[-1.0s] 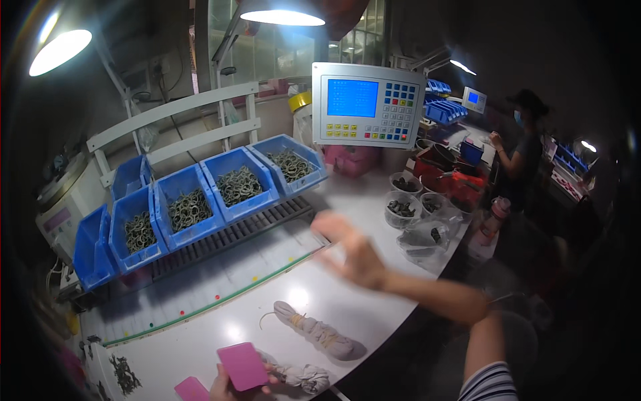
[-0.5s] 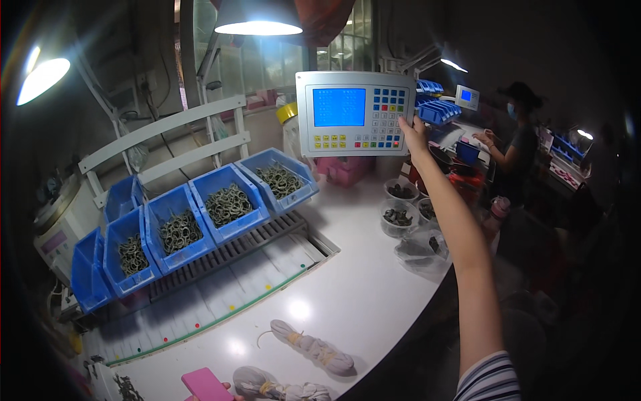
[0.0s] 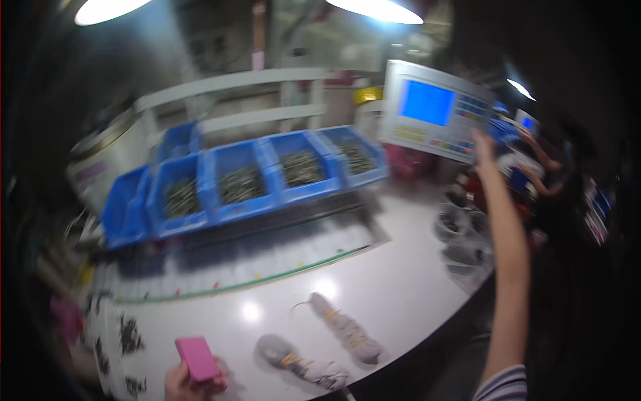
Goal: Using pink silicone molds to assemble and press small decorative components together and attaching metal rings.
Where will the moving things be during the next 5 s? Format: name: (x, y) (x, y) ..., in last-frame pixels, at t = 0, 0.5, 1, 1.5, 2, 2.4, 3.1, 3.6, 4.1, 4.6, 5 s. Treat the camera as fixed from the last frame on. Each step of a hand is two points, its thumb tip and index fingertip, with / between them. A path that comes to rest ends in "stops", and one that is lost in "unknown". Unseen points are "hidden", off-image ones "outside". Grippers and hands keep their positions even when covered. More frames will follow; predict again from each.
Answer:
pink silicone mold block: (198, 358) (120, 261) (120, 253) hidden hidden hidden hidden hidden hidden hidden hidden
pink silicone mold with yellow cavity: (208, 364) (208, 364) (208, 364) (221, 372) (241, 371) (221, 362) (190, 366) (163, 370) (192, 397) (237, 380) (251, 383)
round gray cloth powder pouch: (294, 361) (294, 361) (294, 361) (294, 361) (294, 361) (294, 361) (294, 361) (294, 361) (294, 361) (290, 348) (258, 358)
small dark branched wax casting: hidden hidden hidden hidden (249, 367) (248, 386) (234, 386) (216, 372) hidden hidden hidden
left hand: (186, 363)/(209, 361) (122, 270)/(114, 269) (129, 258)/(118, 253) (232, 379)/(229, 360) (224, 363)/(265, 360) (181, 347)/(224, 340) (148, 381)/(191, 345) (129, 380)/(162, 352) (156, 387)/(186, 376) (204, 358)/(245, 359) (217, 355)/(258, 359)
right hand: (473, 129)/(472, 132) (392, 168)/(388, 169) (348, 278)/(335, 258) (238, 391)/(194, 347) (244, 395)/(235, 369) outside (247, 394)/(243, 383) (228, 380)/(226, 373) (175, 339)/(175, 329) (324, 367)/(286, 340) (295, 384)/(252, 364)

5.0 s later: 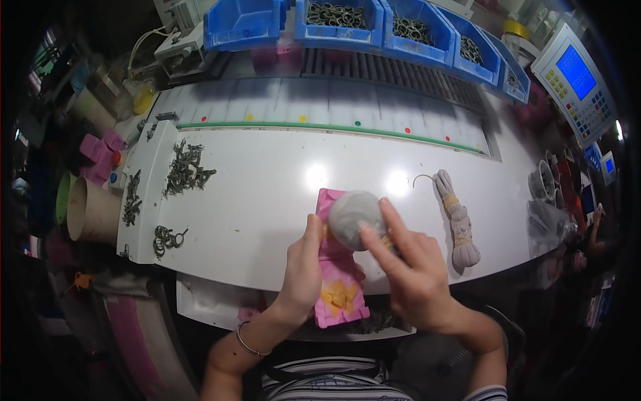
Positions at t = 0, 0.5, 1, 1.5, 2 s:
pink silicone mold with yellow cavity: (338, 261) (339, 249) (345, 216) (336, 217) (332, 228)
round gray cloth powder pouch: (365, 227) (384, 219) (358, 266) (358, 254) (378, 221)
left hand: (308, 214)/(354, 229) (312, 206)/(356, 231) (313, 207)/(341, 196) (295, 196)/(332, 194) (280, 194)/(325, 198)
right hand: (393, 273)/(364, 233) (392, 264)/(386, 228) (385, 306)/(359, 267) (393, 294)/(368, 255) (399, 265)/(376, 221)

